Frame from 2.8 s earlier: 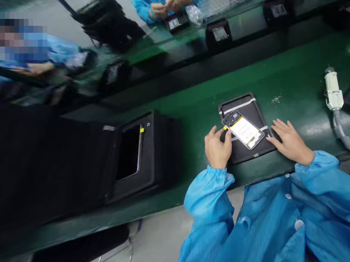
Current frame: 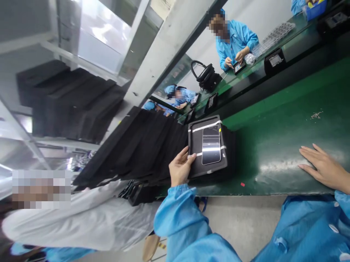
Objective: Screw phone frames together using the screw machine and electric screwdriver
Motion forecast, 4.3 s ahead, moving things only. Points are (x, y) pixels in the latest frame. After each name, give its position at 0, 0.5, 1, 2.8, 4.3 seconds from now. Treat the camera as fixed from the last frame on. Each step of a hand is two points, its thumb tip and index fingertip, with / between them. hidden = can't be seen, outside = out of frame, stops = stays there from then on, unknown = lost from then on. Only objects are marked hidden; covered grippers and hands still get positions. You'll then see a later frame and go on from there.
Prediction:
left hand: (196, 151)/(190, 147) (228, 156)/(223, 149) (284, 141)/(273, 130) outside outside
right hand: (301, 165)/(296, 153) (301, 165)/(296, 153) (308, 168)/(303, 155) (346, 136)/(341, 139) outside

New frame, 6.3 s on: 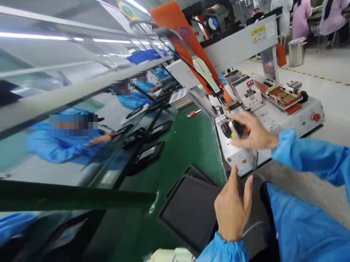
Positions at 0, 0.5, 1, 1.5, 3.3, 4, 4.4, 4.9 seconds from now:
black foam tray: (191, 213) (185, 206) (183, 204) (186, 206) (127, 244) hidden outside outside
phone frame with yellow tab: (236, 127) (271, 78) (279, 90) (282, 94) hidden hidden hidden hidden
phone frame with yellow tab: (238, 116) (238, 116) (238, 116) (238, 116) hidden outside outside outside
left hand: (246, 180)/(235, 166) (225, 198)/(220, 188) (222, 198)/(219, 189) (217, 203)/(212, 195) (157, 261)/(152, 238) unknown
right hand: (231, 143)/(224, 115) (267, 87)/(273, 78) (268, 90)/(274, 90) (285, 113)/(289, 115) unknown

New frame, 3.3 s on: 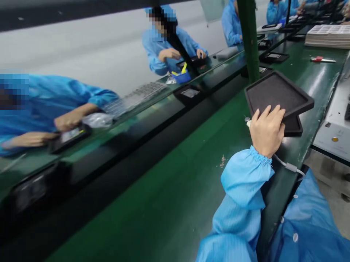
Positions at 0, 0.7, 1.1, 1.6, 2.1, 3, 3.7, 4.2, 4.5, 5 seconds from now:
black foam tray: (278, 98) (195, 223) (209, 219) (209, 219) (209, 219) (209, 219) (190, 247) outside hidden outside
phone frame with yellow tab: hidden (253, 166) (205, 219) (211, 214) (211, 214) (203, 225) (196, 241) outside outside hidden
left hand: (278, 121)/(286, 109) (214, 261)/(215, 240) outside/(192, 253) (208, 242)/(199, 228) (199, 242)/(189, 225) (190, 238)/(169, 222) outside unknown

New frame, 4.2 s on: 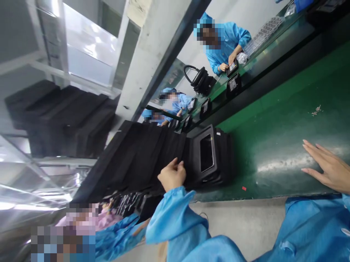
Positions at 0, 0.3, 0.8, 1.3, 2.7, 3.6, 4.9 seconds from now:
black foam tray: (228, 148) (205, 150) (223, 150) hidden hidden hidden hidden
phone frame with yellow tab: (229, 146) (206, 146) hidden hidden hidden hidden hidden
black foam tray: hidden hidden hidden outside outside (325, 47) outside
phone frame with yellow tab: hidden hidden hidden outside outside (329, 41) outside
right hand: (304, 168)/(302, 143) (305, 168)/(302, 144) (304, 166)/(299, 149) (299, 166)/(296, 151) outside (335, 63)/(326, 61) outside

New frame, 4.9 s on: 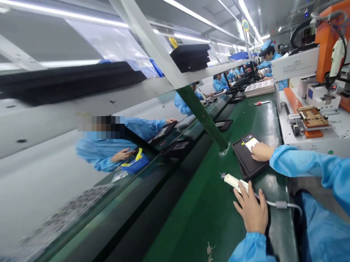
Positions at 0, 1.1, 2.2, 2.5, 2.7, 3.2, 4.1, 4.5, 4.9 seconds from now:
black foam tray: (252, 154) (249, 153) (252, 147) stops
phone frame with yellow tab: (252, 143) (248, 142) (232, 184) (258, 181) (271, 148) (305, 96) (307, 116) (310, 115) (303, 101)
left hand: (256, 192)/(250, 183) (255, 193)/(249, 184) (245, 187)/(243, 182) (279, 195)/(273, 199) (298, 206)/(294, 196) (297, 205)/(297, 197) (298, 205)/(300, 198) stops
right hand: (252, 156)/(254, 152) (249, 154)/(247, 150) (255, 201)/(251, 189) (257, 195)/(248, 162) (273, 156)/(266, 133) (300, 103)/(305, 96) (303, 109)/(305, 111) (315, 120)/(316, 121) (324, 149)/(337, 156)

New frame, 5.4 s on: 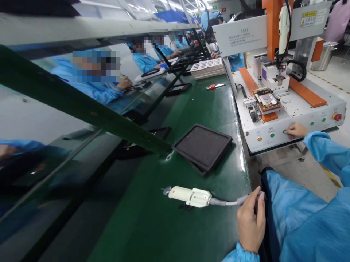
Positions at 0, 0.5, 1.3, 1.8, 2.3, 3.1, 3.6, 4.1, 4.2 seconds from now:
left hand: (262, 198)/(262, 189) (262, 197)/(262, 189) (261, 198)/(262, 189) (262, 197)/(262, 188) (272, 193)/(268, 183) (261, 199)/(261, 190) stops

